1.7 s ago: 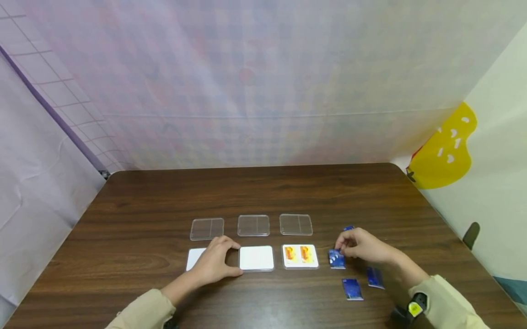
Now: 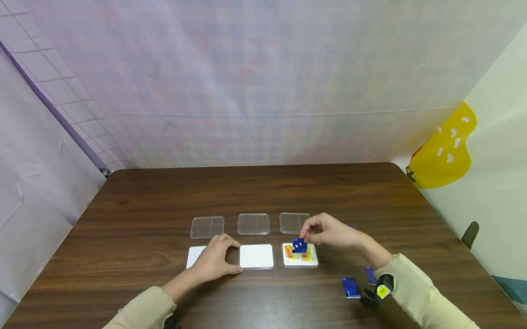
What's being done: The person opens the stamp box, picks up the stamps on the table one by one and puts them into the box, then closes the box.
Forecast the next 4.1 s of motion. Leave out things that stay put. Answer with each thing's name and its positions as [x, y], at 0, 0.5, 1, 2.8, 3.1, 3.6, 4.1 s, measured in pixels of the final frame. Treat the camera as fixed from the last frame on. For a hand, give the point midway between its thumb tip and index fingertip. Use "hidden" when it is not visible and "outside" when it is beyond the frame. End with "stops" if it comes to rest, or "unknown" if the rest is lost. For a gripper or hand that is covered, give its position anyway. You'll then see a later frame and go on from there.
blue stamp with white moon pattern: [300, 246] [274, 249] [255, 254] [249, 256] stops
right hand: [310, 238] [286, 240] [267, 245] [260, 245] [259, 244] [276, 240] [313, 235]

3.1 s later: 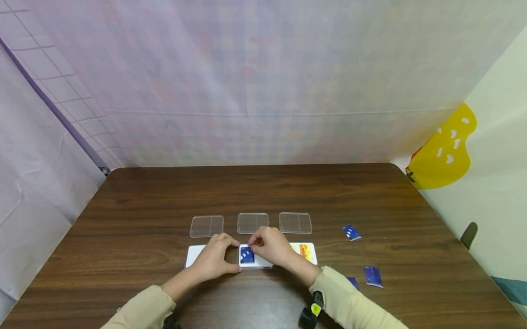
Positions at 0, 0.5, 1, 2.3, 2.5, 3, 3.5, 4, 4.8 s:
right hand: [258, 244] [276, 239] [313, 234] [356, 229] stops

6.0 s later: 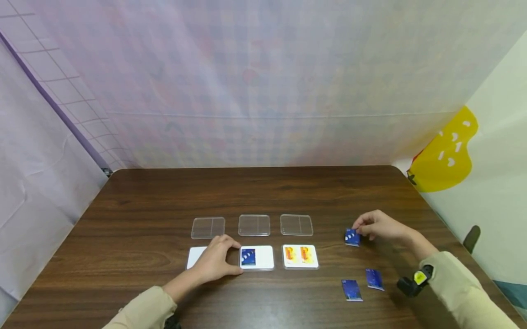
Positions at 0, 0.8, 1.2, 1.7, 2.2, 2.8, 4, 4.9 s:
blue stamp with white moon pattern: [352, 238] [342, 237] [329, 240] [309, 241] [281, 243] [264, 253] stops
right hand: [361, 228] [350, 227] [337, 230] [317, 232] [292, 234] [275, 244] stops

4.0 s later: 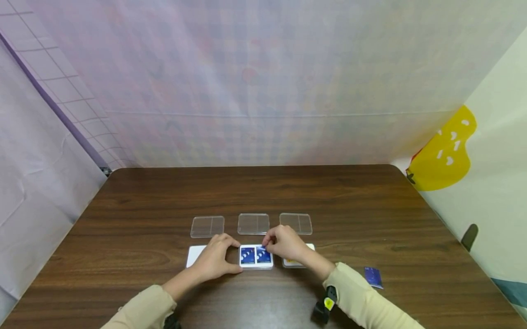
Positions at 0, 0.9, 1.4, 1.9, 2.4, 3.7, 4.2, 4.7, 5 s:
left hand: [250, 255] [250, 255] [232, 250] [204, 255] stops
right hand: [273, 244] [274, 242] [301, 241] [329, 247] [349, 280] [356, 282] [358, 281] [355, 274] [354, 270]

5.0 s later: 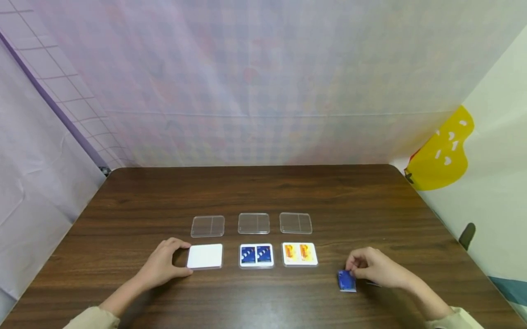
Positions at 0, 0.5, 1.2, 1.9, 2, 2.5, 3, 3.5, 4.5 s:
dark blue starry stamp: [347, 281] [335, 270] [307, 250] [259, 244] [253, 244] [223, 246] [198, 253] stops
right hand: [354, 269] [343, 259] [316, 241] [270, 236] [264, 236] [235, 238] [212, 243] stops

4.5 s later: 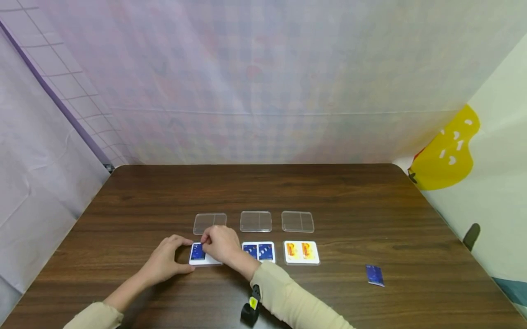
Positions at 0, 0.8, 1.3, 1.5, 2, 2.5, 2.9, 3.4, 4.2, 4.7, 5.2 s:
right hand: [213, 242] [222, 235] [256, 229] [277, 230] [322, 237] [361, 254] [375, 268] [377, 271] [384, 269] [384, 267] [374, 262]

